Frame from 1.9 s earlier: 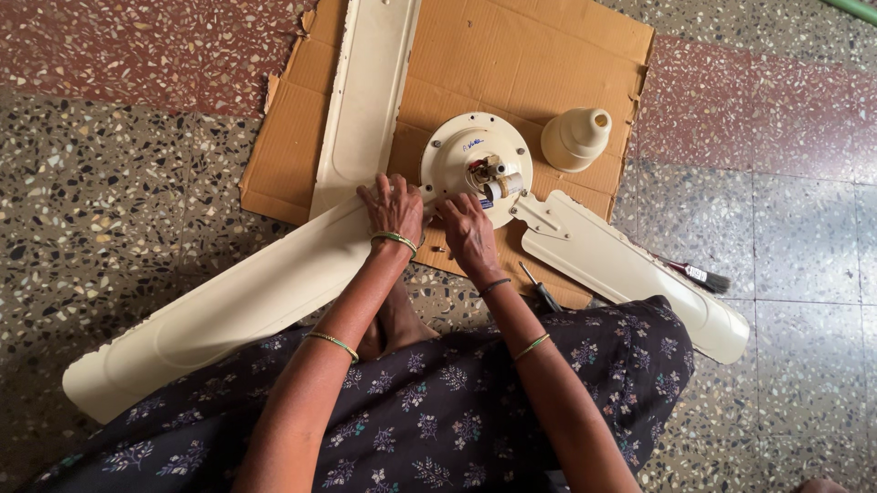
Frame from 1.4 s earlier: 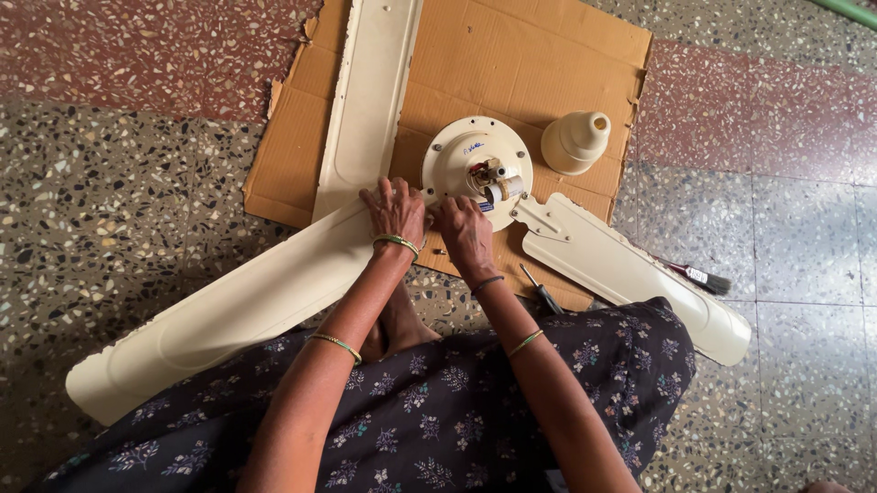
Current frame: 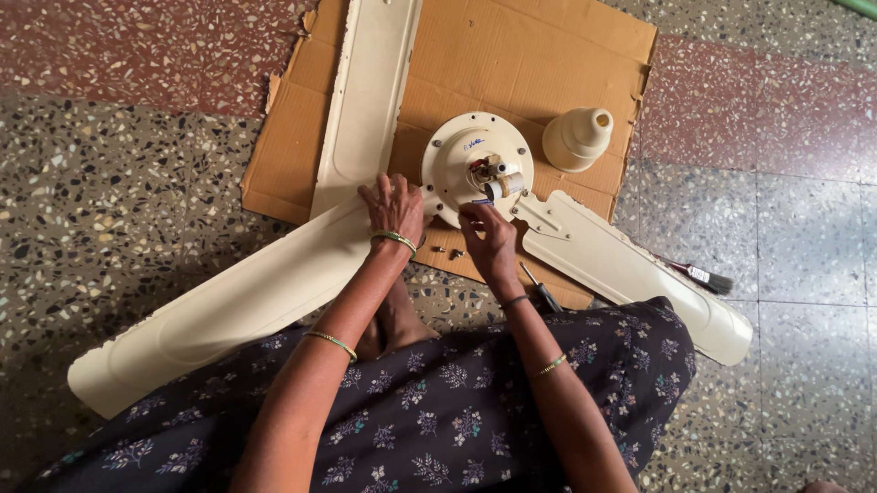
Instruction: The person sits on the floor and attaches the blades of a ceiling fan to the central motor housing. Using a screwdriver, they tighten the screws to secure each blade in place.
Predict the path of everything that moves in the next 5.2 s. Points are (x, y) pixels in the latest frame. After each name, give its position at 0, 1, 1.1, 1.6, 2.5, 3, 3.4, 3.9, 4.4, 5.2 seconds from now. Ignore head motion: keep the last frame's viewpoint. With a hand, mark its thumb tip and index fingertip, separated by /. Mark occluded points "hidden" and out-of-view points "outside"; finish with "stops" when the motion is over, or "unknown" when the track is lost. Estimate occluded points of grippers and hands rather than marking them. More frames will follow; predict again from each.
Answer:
cream fan blade: (238, 304) (240, 302) (236, 302) (218, 306) (233, 306) (254, 313) (255, 314) (246, 318) (240, 317) (248, 316)
left hand: (409, 201)/(408, 196) (410, 205)/(408, 195) (411, 204)/(408, 196) (413, 201)/(409, 194) (423, 225)/(406, 209) stops
right hand: (461, 217)/(462, 207) (443, 213)/(446, 208) (441, 214)/(444, 209) (437, 209)/(439, 207) (451, 214)/(459, 205) stops

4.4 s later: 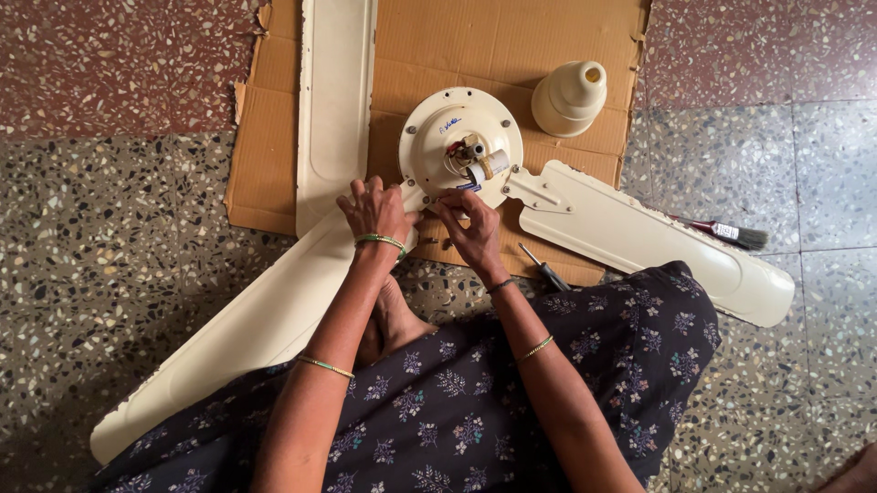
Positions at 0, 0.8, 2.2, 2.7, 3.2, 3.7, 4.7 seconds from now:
cream fan blade: (247, 329) (253, 327) (254, 321) (277, 303) (267, 307) (258, 310) (253, 316)
left hand: (413, 218)/(396, 200) (417, 216)/(396, 195) (413, 218)/(396, 194) (416, 209)/(398, 180) (413, 213)/(398, 185) stops

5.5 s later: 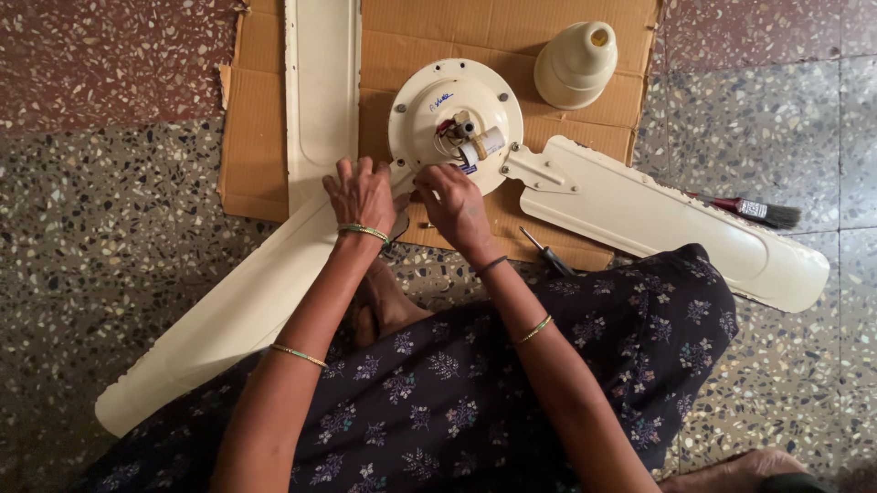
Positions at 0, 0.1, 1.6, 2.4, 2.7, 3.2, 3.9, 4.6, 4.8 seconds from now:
left hand: (396, 195)/(382, 175) (402, 196)/(380, 177) (410, 156)/(395, 154) stops
right hand: (420, 186)/(424, 183) (414, 187)/(420, 182) (407, 184)/(407, 181) (416, 193)/(404, 180) (459, 215)/(454, 208) (433, 228)/(432, 220) (465, 228)/(469, 215) (423, 224)/(416, 214) (427, 222)/(424, 216)

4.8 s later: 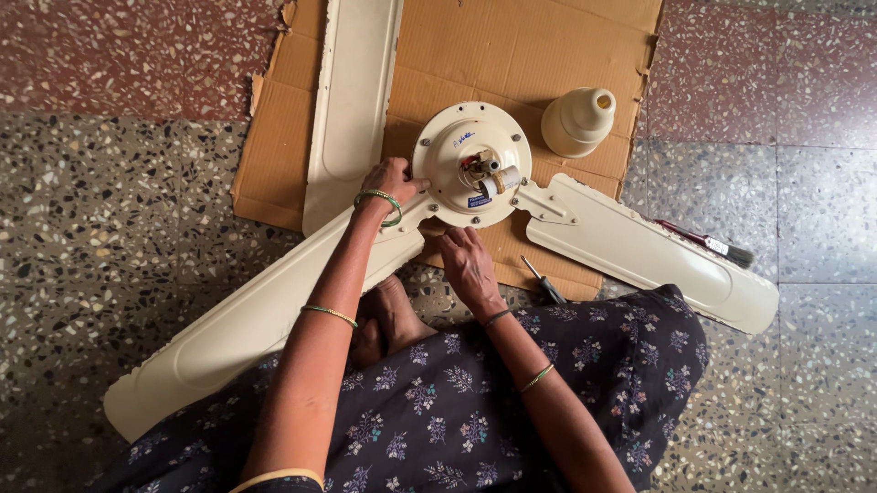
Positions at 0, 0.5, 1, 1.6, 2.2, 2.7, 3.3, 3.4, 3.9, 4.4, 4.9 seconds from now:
black-handled screwdriver: (544, 281) (544, 281) (544, 281) (544, 281) (544, 281) (544, 281) (544, 281) (544, 281) (539, 277) (486, 263) (418, 248)
left hand: (428, 185)/(407, 176) (428, 185)/(408, 175) (426, 181)/(409, 177) (407, 204)/(385, 201) (413, 204)/(376, 192) (410, 201)/(378, 193) (396, 194)/(377, 176) (406, 200)/(375, 186) (408, 198)/(375, 185) (411, 195)/(374, 173) (411, 191)/(374, 168)
right hand: (445, 248)/(442, 242) (448, 212)/(446, 204) (429, 195)/(428, 184) (430, 194)/(431, 185) (425, 195)/(427, 187) (422, 191)/(424, 187) (432, 201)/(433, 183) (457, 205)/(457, 192) (545, 297)/(563, 288) (523, 258)/(526, 232) (460, 232)/(453, 212)

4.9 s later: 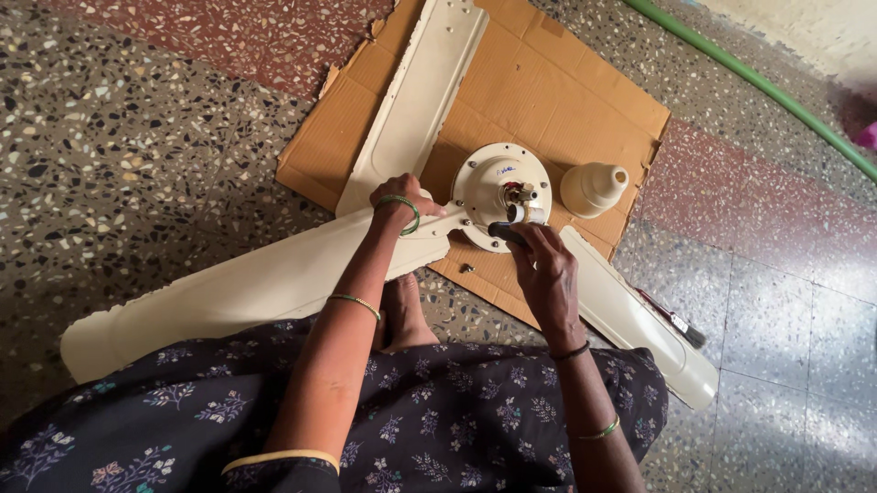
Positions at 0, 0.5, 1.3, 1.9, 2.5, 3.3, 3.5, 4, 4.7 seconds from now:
right hand: (511, 244)/(513, 224) (503, 239)/(506, 222) (505, 236)/(509, 219) (504, 234)/(507, 218) (494, 218)/(511, 204) (498, 212)/(515, 198) (498, 218)/(517, 189) (502, 222)/(513, 199) (497, 221)/(517, 199)

